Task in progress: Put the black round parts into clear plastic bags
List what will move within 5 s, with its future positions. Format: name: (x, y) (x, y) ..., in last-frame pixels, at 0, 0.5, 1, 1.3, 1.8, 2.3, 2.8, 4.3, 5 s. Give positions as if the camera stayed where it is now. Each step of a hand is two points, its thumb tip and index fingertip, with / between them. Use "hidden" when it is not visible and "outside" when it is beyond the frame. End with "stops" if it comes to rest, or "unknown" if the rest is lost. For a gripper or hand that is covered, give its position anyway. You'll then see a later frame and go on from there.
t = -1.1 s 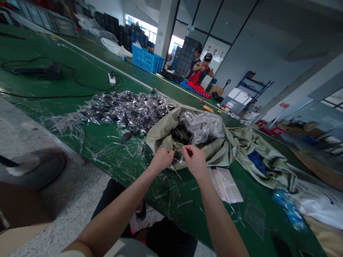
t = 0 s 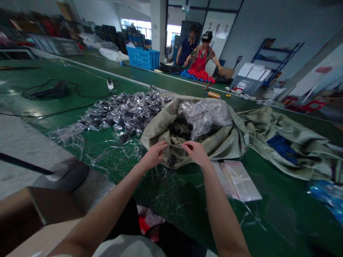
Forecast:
black round part: (172, 160) (175, 156) (175, 152) (185, 150) (187, 151) (188, 153) (183, 158) (181, 152) (179, 150)
clear plastic bag: (174, 154) (179, 151) (177, 146) (182, 144) (183, 145) (184, 145) (182, 151) (181, 146) (182, 146)
left hand: (164, 152)/(170, 146) (174, 142)/(175, 147) (172, 139)/(172, 143) (159, 149)/(164, 141) (162, 148)/(161, 137) (165, 145)/(170, 135) (183, 138)/(183, 143) (147, 131)/(144, 132) (174, 139)/(174, 144)
right hand: (183, 146)/(181, 148) (191, 139)/(188, 141) (187, 139)/(184, 139) (189, 138)/(187, 140) (192, 138)/(190, 139) (192, 138)/(190, 140) (186, 144)/(183, 142) (189, 140)/(187, 139) (196, 137)/(195, 133)

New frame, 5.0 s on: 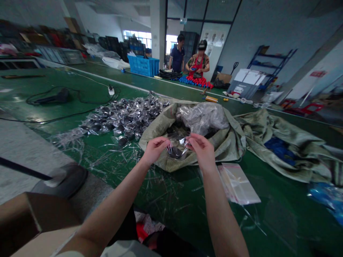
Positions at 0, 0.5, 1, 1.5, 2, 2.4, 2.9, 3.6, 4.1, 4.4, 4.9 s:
black round part: (175, 152) (177, 149) (183, 144) (181, 146) (179, 147) (179, 150) (179, 147) (181, 148) (183, 146) stops
clear plastic bag: (177, 148) (178, 147) (183, 143) (181, 144) (179, 146) (179, 149) (178, 146) (180, 146) (181, 144) stops
left hand: (170, 141)/(170, 146) (170, 140)/(169, 144) (166, 159)/(163, 162) (161, 148)/(162, 152) (171, 140)/(172, 141) (170, 141)/(172, 141) (168, 138)/(167, 142) (169, 147)/(169, 149) (168, 145)/(167, 149) (169, 143)/(173, 143) (174, 145)/(175, 146)
right hand: (191, 139)/(190, 135) (186, 142)/(186, 143) (194, 139)/(194, 140) (192, 140)/(192, 141) (190, 143)/(190, 141) (191, 145)/(189, 145) (190, 145)/(187, 149) (193, 145)/(189, 149) (196, 144)/(191, 148) (197, 144)/(192, 148) (197, 144)/(192, 141)

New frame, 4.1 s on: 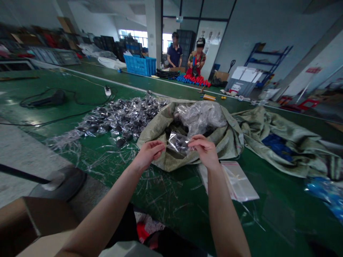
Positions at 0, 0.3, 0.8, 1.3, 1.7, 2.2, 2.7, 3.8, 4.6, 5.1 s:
black round part: (181, 145) (181, 145) (182, 144) (178, 141) (177, 140) (174, 143) (166, 145) hidden hidden hidden
clear plastic bag: (178, 143) (179, 143) (179, 142) (176, 138) (176, 137) (172, 140) (166, 144) hidden hidden hidden
left hand: (166, 145)/(165, 149) (166, 142)/(170, 143) (172, 144)/(173, 146) (168, 141)/(169, 141) (169, 141)/(170, 142) (172, 146)/(169, 146) (162, 148)/(160, 151) (137, 111)/(138, 116) (181, 140)/(178, 137) (177, 145)/(178, 143)
right hand: (194, 143)/(189, 147) (195, 143)/(189, 147) (195, 143)/(189, 140) (185, 145)/(185, 146) (184, 143)/(185, 144) (178, 145)/(179, 142) (171, 148)/(174, 147) (188, 149)/(187, 150) (214, 184)/(213, 187) (216, 185)/(216, 187)

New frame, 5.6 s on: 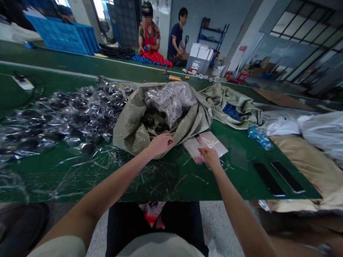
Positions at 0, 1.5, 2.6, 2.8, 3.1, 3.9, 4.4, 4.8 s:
clear plastic bag: (195, 149) (166, 147) (145, 136) (138, 133) (141, 135) (161, 142) (161, 146) (161, 170)
black round part: hidden hidden hidden (157, 128) (155, 124) (170, 142) (169, 144) (174, 145)
left hand: (173, 143)/(173, 144) (164, 143)/(160, 152) (139, 141)/(139, 146) (135, 137)/(134, 141) (137, 136)/(136, 139) (164, 144)/(165, 143) (165, 148)/(163, 148) (158, 177)/(159, 174)
right hand: (200, 149)/(201, 155) (175, 155)/(172, 141) (160, 137)/(154, 133) (160, 128)/(157, 124) (155, 128)/(157, 122) (169, 145)/(168, 136) (169, 148)/(166, 138) (175, 149)/(173, 140)

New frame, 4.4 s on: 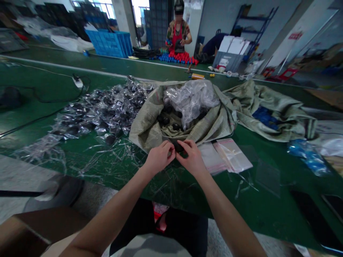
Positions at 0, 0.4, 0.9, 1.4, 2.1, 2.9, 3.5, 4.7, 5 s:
clear plastic bag: (170, 148) (168, 173) (166, 149) (168, 147) (169, 147) (170, 153) (173, 144) (167, 134) (165, 131)
black round part: (179, 147) (184, 149) (190, 153) (187, 155) (176, 159) (176, 165) (184, 166) (183, 154) (184, 158)
left hand: (174, 151)/(172, 150) (163, 179)/(165, 176) (168, 157)/(168, 160) (168, 148)/(165, 144) (172, 147)/(170, 144) (170, 154)/(171, 154) (166, 140)/(165, 143) (153, 140)/(154, 142) (154, 146)/(156, 146)
right hand: (178, 152)/(176, 141) (185, 154)/(183, 143) (189, 157)/(190, 148) (187, 162)/(188, 150) (179, 166)/(174, 153) (181, 173)/(172, 160) (186, 173)/(181, 159) (175, 149)/(175, 153) (172, 152)/(173, 157)

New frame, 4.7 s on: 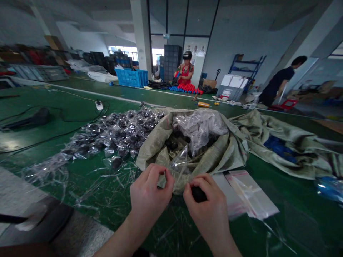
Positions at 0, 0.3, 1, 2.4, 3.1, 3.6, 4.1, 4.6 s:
clear plastic bag: (181, 167) (180, 165) (184, 173) (189, 177) (181, 172) (174, 177) (173, 178) (176, 181)
black round part: (198, 194) (203, 203) (195, 188) (194, 177) (182, 172) (172, 183) (169, 189) (173, 190)
left hand: (165, 173)/(166, 177) (168, 183)/(171, 184) (179, 174)/(177, 177) (186, 177)/(186, 178) (175, 168)/(175, 171) (168, 172)/(167, 176) (168, 170)/(169, 169) (180, 175)/(179, 176)
right hand: (189, 186)/(190, 192) (188, 193)/(190, 200) (191, 186)/(190, 187) (193, 183)/(194, 172) (188, 162)/(186, 164) (179, 163)/(179, 164) (178, 168)/(178, 169) (182, 171)/(181, 172)

